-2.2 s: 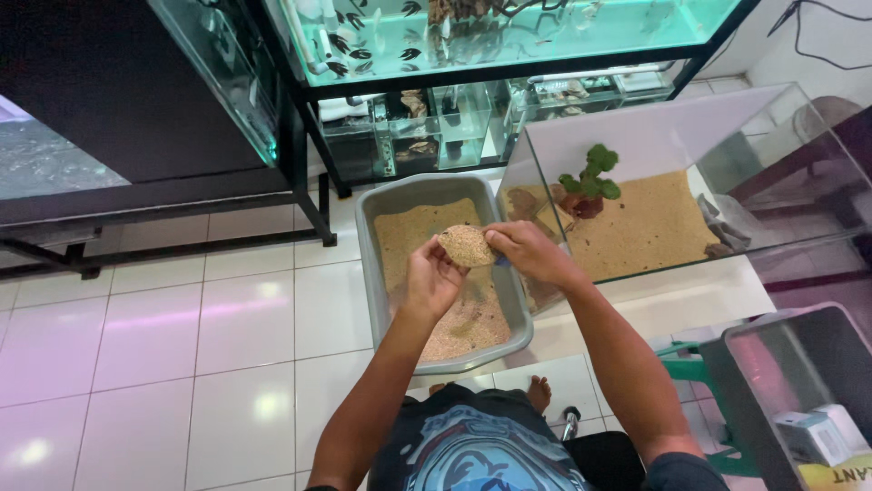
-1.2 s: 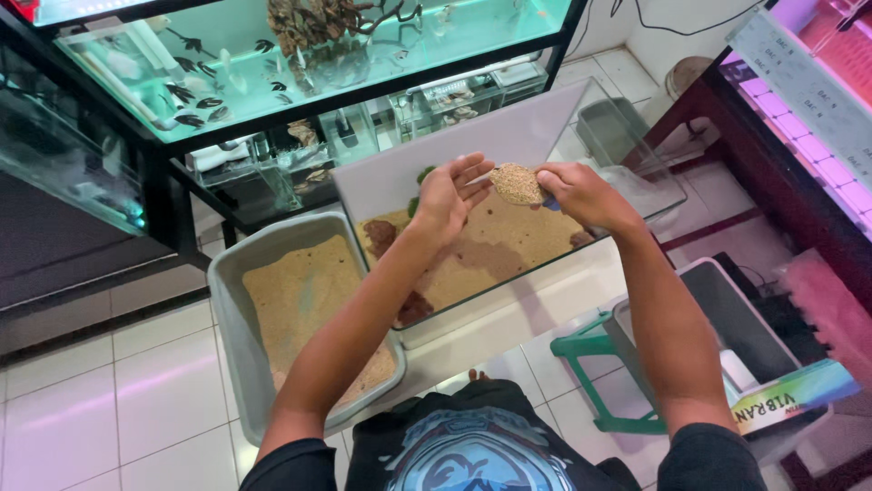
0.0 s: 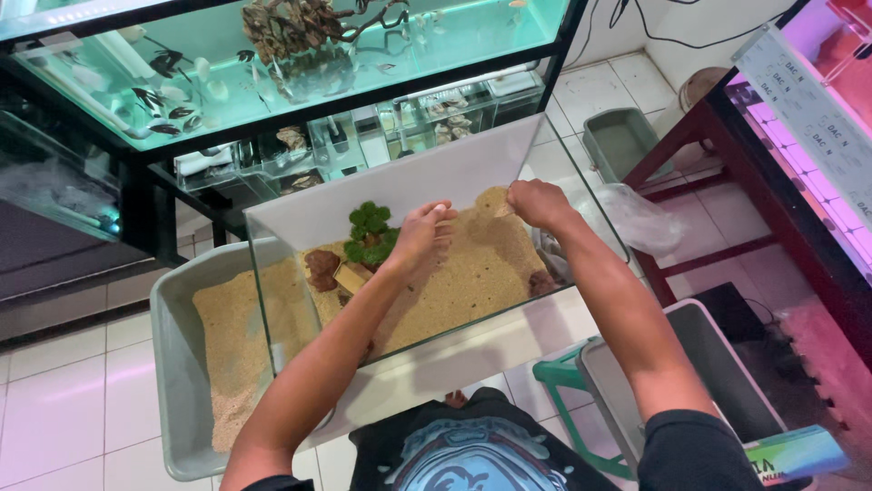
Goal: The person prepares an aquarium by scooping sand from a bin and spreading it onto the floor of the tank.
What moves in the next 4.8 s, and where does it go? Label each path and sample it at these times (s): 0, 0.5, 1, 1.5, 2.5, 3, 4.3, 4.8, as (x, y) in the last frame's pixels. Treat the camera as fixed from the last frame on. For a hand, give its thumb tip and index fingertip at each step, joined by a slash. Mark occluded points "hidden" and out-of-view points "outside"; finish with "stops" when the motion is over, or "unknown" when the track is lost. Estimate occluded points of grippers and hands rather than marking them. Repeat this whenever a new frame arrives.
clear plastic bottle-top scoop with blue cap: (496, 203) (487, 202) (506, 198) (526, 223) (509, 210) (475, 211) (205, 334) (301, 378)
left hand: (440, 205)/(447, 202) (443, 209)/(450, 206) (447, 208)/(455, 204) (448, 207)/(454, 204) (452, 208)/(456, 205) (452, 201)/(443, 187) (156, 318)/(173, 303) (210, 390)/(223, 376)
right hand: (514, 211)/(517, 204) (508, 208)/(512, 204) (526, 198)/(530, 206) (534, 214)/(538, 222) (502, 208)/(516, 195) (484, 217)/(488, 197) (225, 352)/(214, 318) (314, 385)/(308, 365)

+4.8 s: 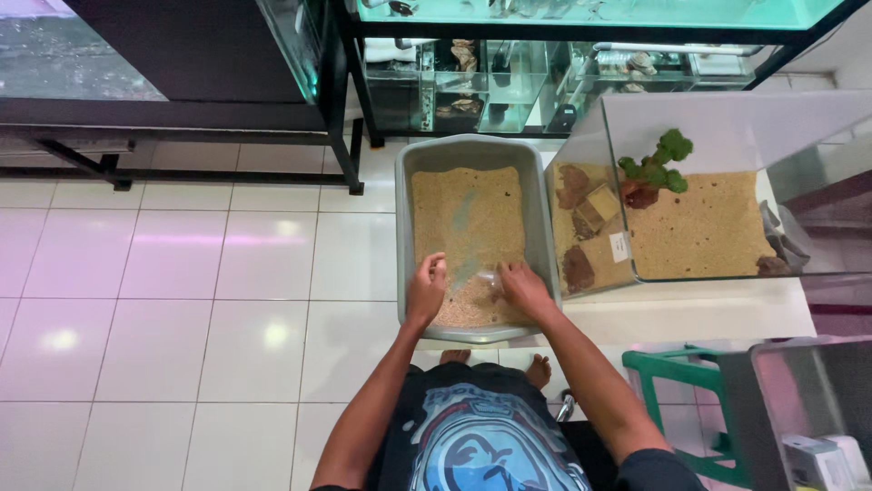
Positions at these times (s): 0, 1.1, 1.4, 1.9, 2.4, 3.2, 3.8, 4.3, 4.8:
clear plastic bottle-top scoop with blue cap: (492, 282) (471, 268) (508, 224) (676, 163) (840, 160) (822, 175) (814, 192) (810, 188) (789, 188)
left hand: (443, 262)/(445, 255) (441, 238)/(465, 232) (477, 199)/(502, 192) (644, 128)/(670, 127) (787, 121)/(798, 120) (774, 130)/(771, 134) (751, 138)/(744, 142) (765, 134)/(758, 138) (773, 134)/(768, 140)
right hand: (501, 293)/(504, 273) (488, 262)/(490, 276) (531, 218)/(525, 235) (712, 154)/(685, 165) outside/(839, 176) (855, 178)/(852, 202) (827, 193)/(837, 208) (830, 185)/(836, 205) (811, 175)/(823, 193)

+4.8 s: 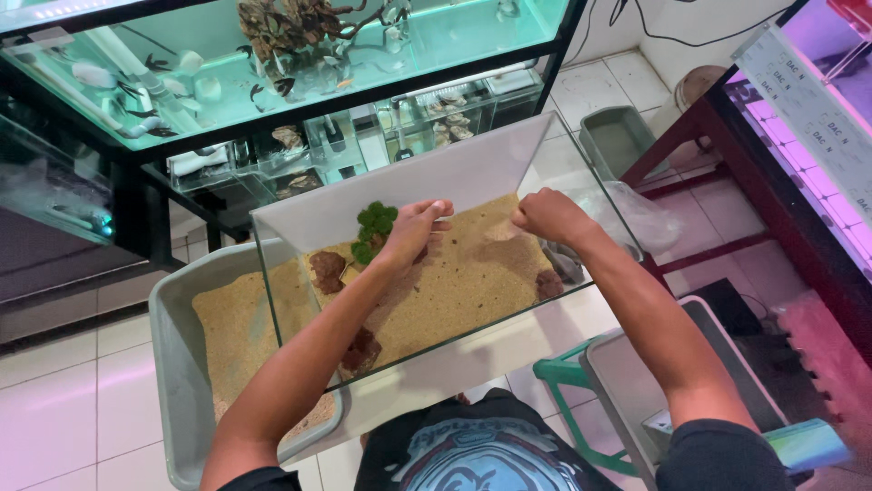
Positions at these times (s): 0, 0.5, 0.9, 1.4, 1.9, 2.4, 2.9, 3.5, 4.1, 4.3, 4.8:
clear plastic bottle-top scoop with blue cap: (507, 228) (503, 218) (515, 226) (534, 225) (544, 240) (531, 202) (504, 206) (448, 229) (263, 310) (210, 325) (300, 344)
left hand: (441, 202)/(451, 201) (442, 203)/(451, 204) (446, 206)/(454, 205) (448, 208)/(456, 207) (451, 211)/(458, 210) (453, 216)/(459, 213) (455, 210)/(455, 200) (418, 181)/(458, 184) (203, 250)/(256, 258) (154, 276)/(191, 273) (235, 379)/(246, 370)
right hand: (516, 213)/(536, 223) (510, 206)/(530, 216) (524, 215)/(542, 219) (541, 217)/(556, 213) (555, 227)/(561, 224) (519, 207)/(542, 190) (513, 194)/(522, 188) (441, 256)/(458, 226) (250, 342)/(274, 311) (209, 350)/(225, 319) (308, 364)/(315, 340)

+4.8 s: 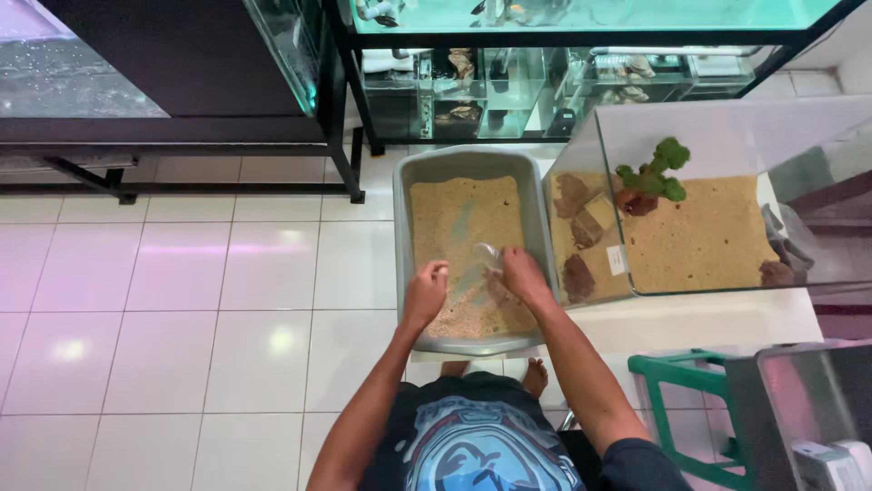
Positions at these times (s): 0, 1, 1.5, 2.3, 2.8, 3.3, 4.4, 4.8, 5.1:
clear plastic bottle-top scoop with blue cap: (489, 258) (431, 230) (436, 224) (448, 320) (458, 304) (508, 232) (829, 190) (837, 206) (808, 213)
left hand: (446, 268)/(449, 264) (411, 283)/(415, 268) (410, 283)/(415, 266) (408, 286)/(419, 267) (408, 277)/(424, 262) (469, 209)/(499, 199) (773, 162)/(771, 173) (803, 157)/(775, 169) (784, 152)/(773, 165)
right hand: (493, 278)/(503, 258) (435, 240)/(434, 218) (438, 233)/(441, 213) (453, 325)/(454, 323) (472, 296)/(466, 304) (532, 225)/(521, 235) outside/(845, 202) outside/(860, 215) (846, 202)/(847, 217)

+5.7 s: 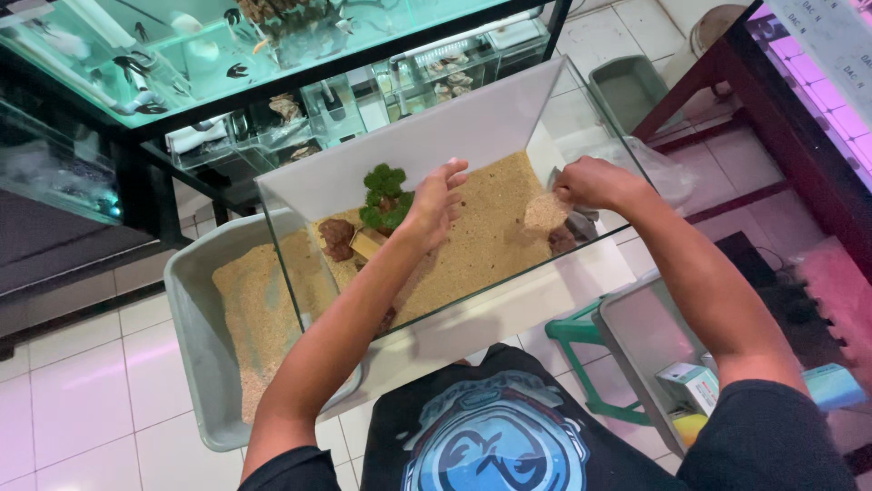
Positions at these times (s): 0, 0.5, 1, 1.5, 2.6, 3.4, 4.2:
clear plastic bottle-top scoop with blue cap: (548, 210) (509, 230) (530, 226) (543, 222) (464, 238) (469, 199) (226, 281)
left hand: (455, 161)/(464, 162) (444, 149)/(455, 150) (447, 152)/(458, 154) (446, 151)/(456, 152) (432, 139)/(445, 138) (455, 138)/(473, 141) (201, 218)/(229, 213)
right hand: (565, 193)/(572, 200) (521, 211)/(531, 215) (539, 212)/(545, 209) (551, 207)/(551, 203) (464, 226)/(476, 215) (471, 188)/(476, 184) (230, 304)/(238, 264)

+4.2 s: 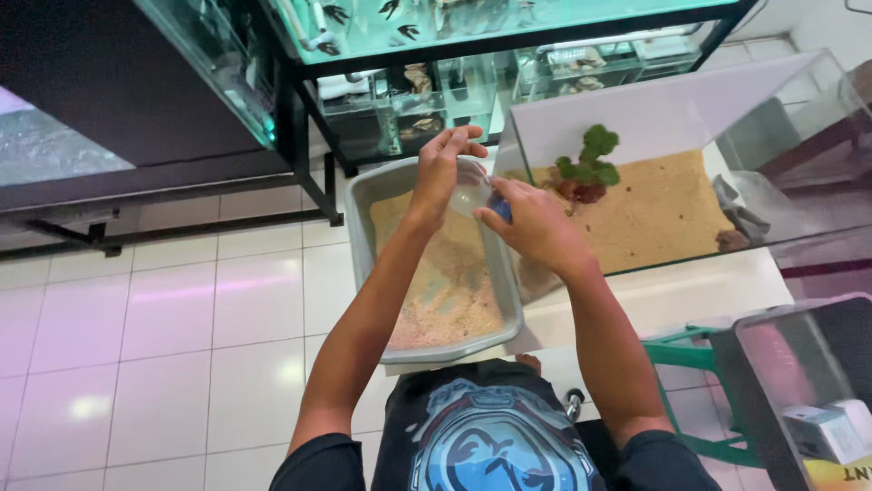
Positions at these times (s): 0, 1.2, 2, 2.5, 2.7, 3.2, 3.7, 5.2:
clear plastic bottle-top scoop with blue cap: (474, 192) (406, 321) (411, 329) (431, 282) (443, 248) (592, 180) (733, 148) (676, 140)
left hand: (461, 130)/(479, 132) (366, 298)/(376, 281) (369, 297)/(381, 282) (397, 260)/(422, 251) (414, 223)/(445, 212) (563, 139)/(596, 134) (698, 105)/(735, 109) (697, 105)/(689, 126)
right hand: (477, 213)/(484, 180) (420, 333)/(407, 308) (419, 326)/(415, 331) (446, 279)/(433, 275) (464, 245)/(451, 233) (628, 177)/(622, 149) (755, 193)/(773, 152) (690, 163)/(686, 144)

